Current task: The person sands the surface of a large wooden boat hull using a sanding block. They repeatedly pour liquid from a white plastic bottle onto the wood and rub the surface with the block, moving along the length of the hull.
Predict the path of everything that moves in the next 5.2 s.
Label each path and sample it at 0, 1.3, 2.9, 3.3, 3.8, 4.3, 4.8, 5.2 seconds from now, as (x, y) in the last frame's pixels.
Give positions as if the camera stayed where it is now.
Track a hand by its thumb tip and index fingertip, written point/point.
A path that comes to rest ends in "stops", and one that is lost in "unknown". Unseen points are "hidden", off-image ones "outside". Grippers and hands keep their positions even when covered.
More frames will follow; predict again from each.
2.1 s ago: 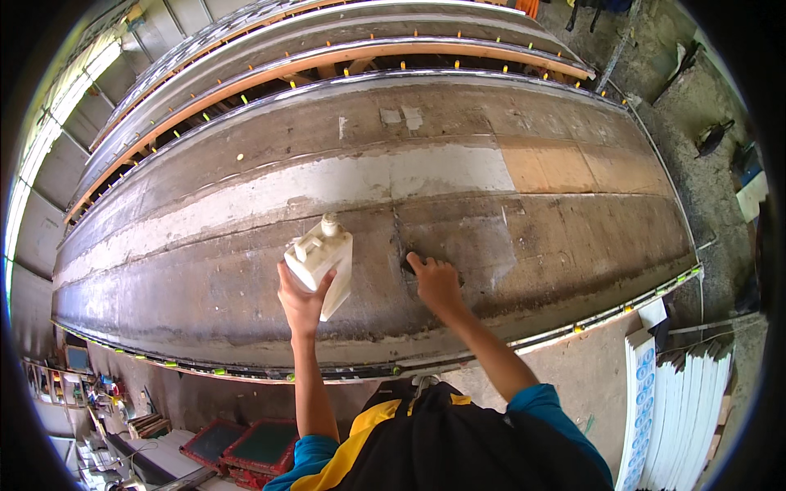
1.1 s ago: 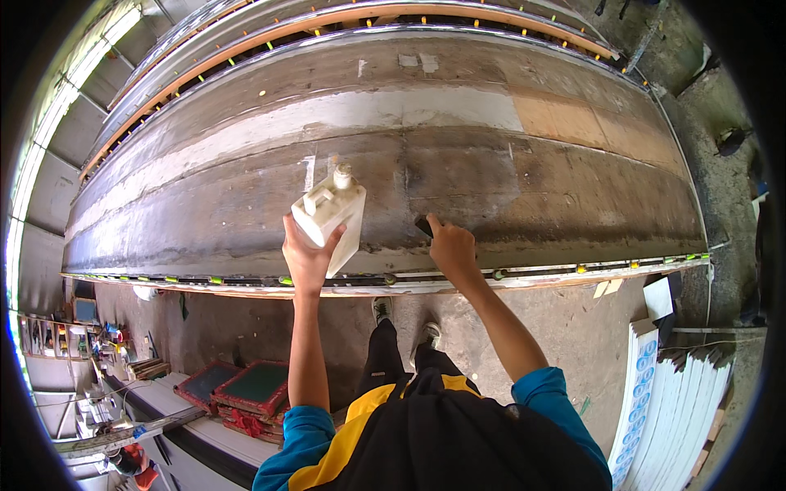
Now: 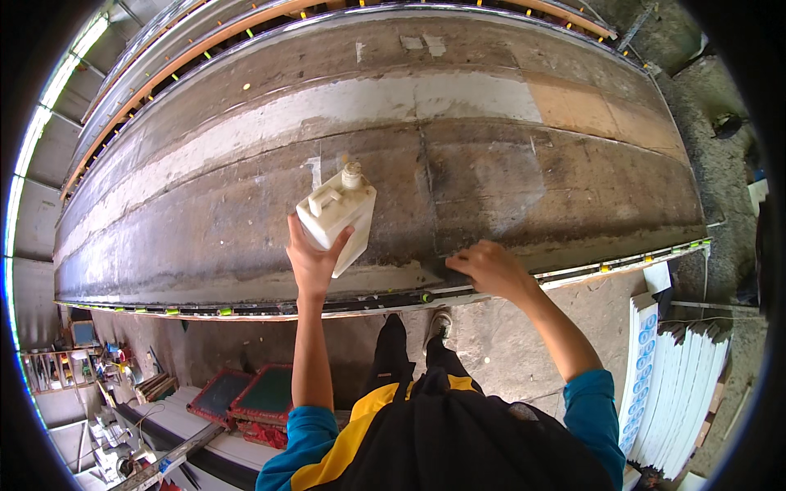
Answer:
white plastic bottle: (340, 214) (341, 138) (457, 201) (454, 222) (485, 227) (549, 180) (527, 175) (530, 201)
dark flat sanding block: (445, 264) (480, 151) (529, 210) (487, 235) (614, 224) (644, 229) (640, 208) (595, 200)
left hand: (350, 226)/(313, 211) (348, 157)/(315, 137) (459, 224)/(423, 184) (455, 244)/(419, 206) (498, 236)/(522, 211) (555, 192)/(574, 170) (537, 189)/(552, 162) (535, 215)/(534, 177)
right hand: (473, 267)/(451, 258) (480, 144)/(499, 124) (530, 227)/(536, 209) (495, 250)/(493, 228) (617, 229)/(627, 219) (648, 231)/(653, 229) (643, 210)/(648, 204) (601, 210)/(604, 195)

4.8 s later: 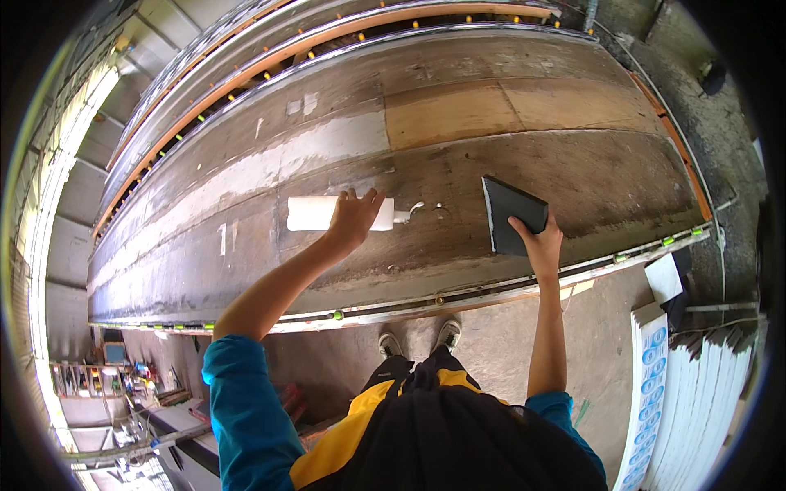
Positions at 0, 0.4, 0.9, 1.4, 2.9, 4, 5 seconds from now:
white plastic bottle: (341, 214) (335, 239) (259, 237) (241, 243) (245, 258) (240, 266) (251, 254)
dark flat sanding block: (512, 215) (441, 220) (368, 246) (369, 243) (321, 289) (364, 271) (368, 252)
left hand: (361, 224)/(377, 192) (347, 252)/(335, 217) (266, 247)/(239, 231) (246, 255)/(225, 240) (251, 270)/(231, 254) (245, 276)/(226, 264) (258, 265)/(235, 253)
right hand: (514, 217)/(533, 206) (450, 230)/(457, 210) (373, 259)/(372, 244) (381, 262)/(377, 245) (334, 293)/(321, 277) (370, 282)/(366, 259) (366, 252)/(378, 215)

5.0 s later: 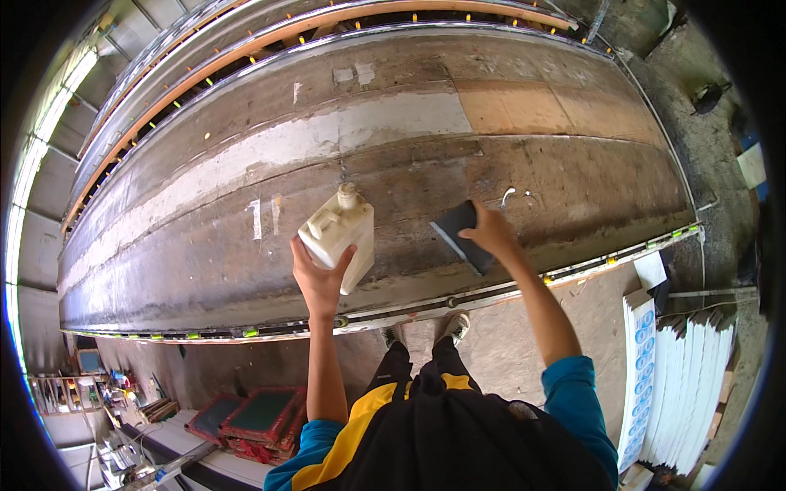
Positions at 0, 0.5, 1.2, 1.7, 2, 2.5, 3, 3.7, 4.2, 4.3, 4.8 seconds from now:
white plastic bottle: (341, 233) (372, 228) (417, 232) (427, 246) (438, 241) (416, 224) (366, 229) (384, 226) (381, 222) (386, 220) (377, 233)
dark flat sanding block: (463, 234) (472, 247) (509, 242) (555, 217) (563, 224) (491, 243) (511, 247) (516, 236) (471, 258) (466, 243) (495, 242)
left hand: (353, 247)/(314, 232) (385, 239)/(344, 227) (426, 248)/(388, 228) (446, 250)/(463, 226) (456, 246)/(473, 222) (417, 241)/(382, 203) (373, 245)/(334, 217) (392, 240)/(353, 211) (392, 238)/(350, 209) (395, 237)/(352, 207) (389, 247)/(346, 224)
right hand: (463, 235)/(474, 197) (491, 249)/(479, 240) (516, 246)/(513, 233) (561, 228)/(571, 215) (568, 234)/(578, 225) (502, 251)/(500, 232) (518, 253)/(518, 231) (527, 243)/(524, 223) (487, 265)/(479, 248) (480, 247)/(474, 231) (511, 247)/(504, 230)

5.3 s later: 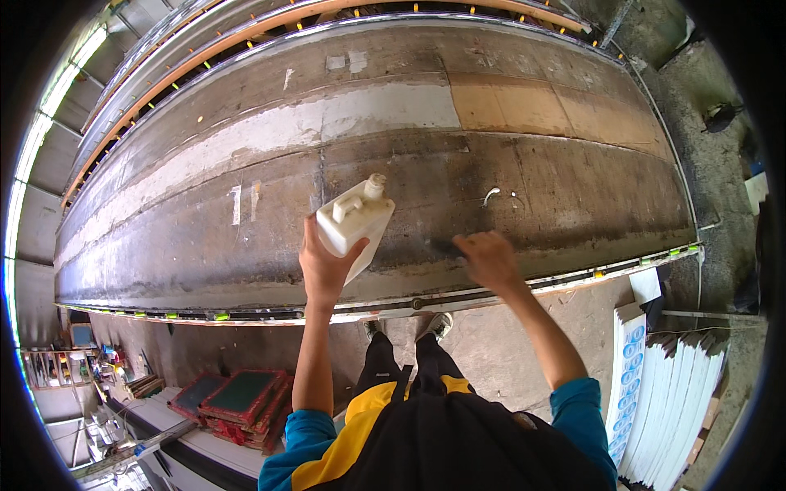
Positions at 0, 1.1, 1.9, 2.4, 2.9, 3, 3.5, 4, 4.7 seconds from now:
white plastic bottle: (356, 223) (358, 218) (330, 173) (329, 159) (331, 158) (328, 160) (322, 171) (346, 189) (325, 219)
dark flat sanding block: (447, 249) (525, 192) (488, 168) (490, 190) (480, 179) (498, 177) (449, 162) (438, 150) (431, 146)
left hand: (365, 239)/(324, 213) (371, 234)/(328, 215) (338, 192)/(302, 164) (333, 180)/(304, 153) (334, 178)/(304, 149) (332, 180)/(301, 150) (334, 189)/(291, 168) (360, 203)/(314, 191) (344, 227)/(297, 223)
right hand: (463, 255)/(457, 237) (521, 187)/(535, 169) (486, 181)/(506, 156) (494, 202)/(513, 176) (481, 177)/(501, 150) (499, 172)/(518, 148) (463, 177)/(458, 154) (458, 159)/(447, 150) (444, 153)/(437, 130)

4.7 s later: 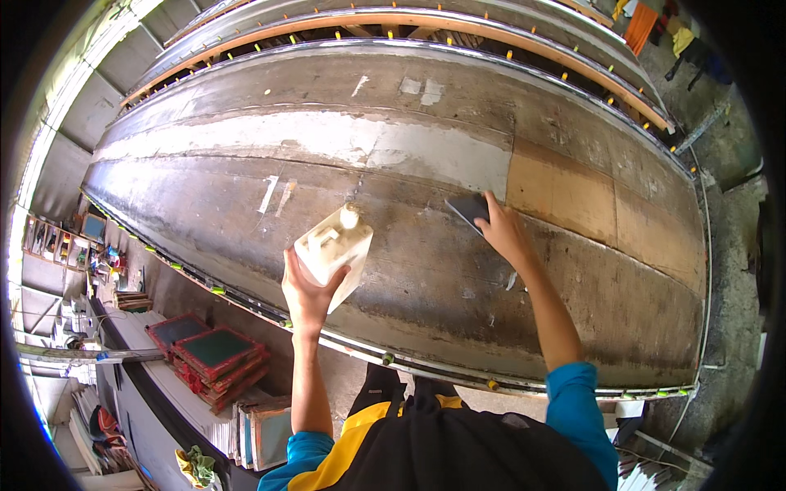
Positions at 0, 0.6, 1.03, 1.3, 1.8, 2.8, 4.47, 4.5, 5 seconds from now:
white plastic bottle: (335, 252) (331, 209) (370, 199) (383, 199) (407, 210) (379, 252) (433, 268) (433, 267) (462, 262)
dark flat sanding block: (470, 211) (498, 223) (541, 253) (466, 259) (480, 281) (473, 319) (542, 290) (541, 289) (521, 312)
left hand: (349, 267)/(308, 245) (338, 229)/(304, 199) (372, 220)/(345, 183) (383, 221)/(361, 181) (403, 230)/(385, 189) (378, 274)/(353, 232) (427, 287)/(410, 242) (428, 286)/(411, 241) (449, 278)/(445, 230)
right hand: (480, 223)/(483, 197) (498, 215)/(521, 193) (537, 250)/(560, 230) (473, 273)/(494, 252) (484, 299)/(485, 292) (492, 331)/(487, 315) (541, 310)/(550, 300) (541, 308)/(550, 298) (525, 335)/(530, 326)

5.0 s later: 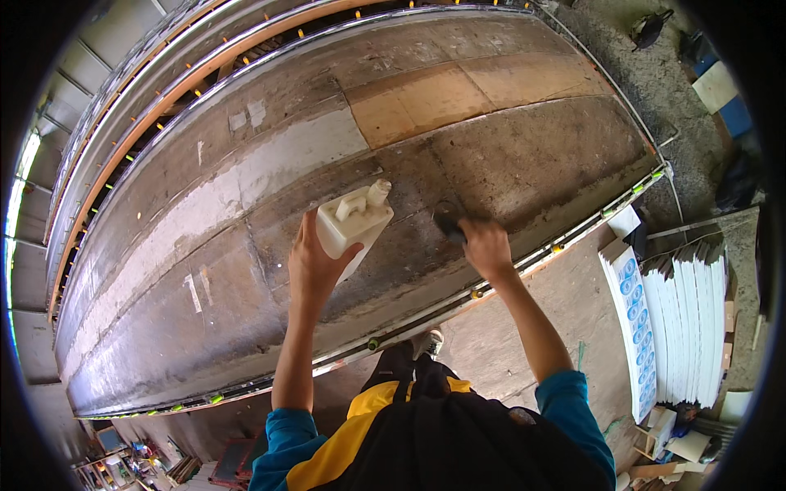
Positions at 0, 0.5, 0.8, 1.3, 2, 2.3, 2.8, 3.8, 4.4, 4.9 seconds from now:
white plastic bottle: (355, 223) (360, 214) (329, 225) (303, 243) (286, 251) (270, 255) (240, 297) (235, 329) (228, 342) (204, 381)
dark flat sanding block: (448, 222) (413, 251) (432, 235) (449, 226) (417, 222) (390, 246) (416, 234) (404, 216) (419, 228) (298, 298)
left hand: (357, 245)/(321, 212) (361, 231)/(328, 193) (336, 238)/(292, 202) (310, 255)/(269, 226) (296, 262)/(249, 233) (283, 263)/(234, 243) (252, 300)/(209, 294) (248, 328)/(215, 337) (239, 342)/(210, 352) (211, 381)/(191, 398)
right hand: (469, 237)/(466, 226) (424, 254)/(423, 224) (441, 246)/(441, 219) (456, 234)/(464, 207) (429, 233)/(427, 219) (390, 242)/(411, 208) (407, 228)/(437, 194) (394, 209)/(421, 179) (411, 220)/(436, 185) (290, 294)/(298, 263)

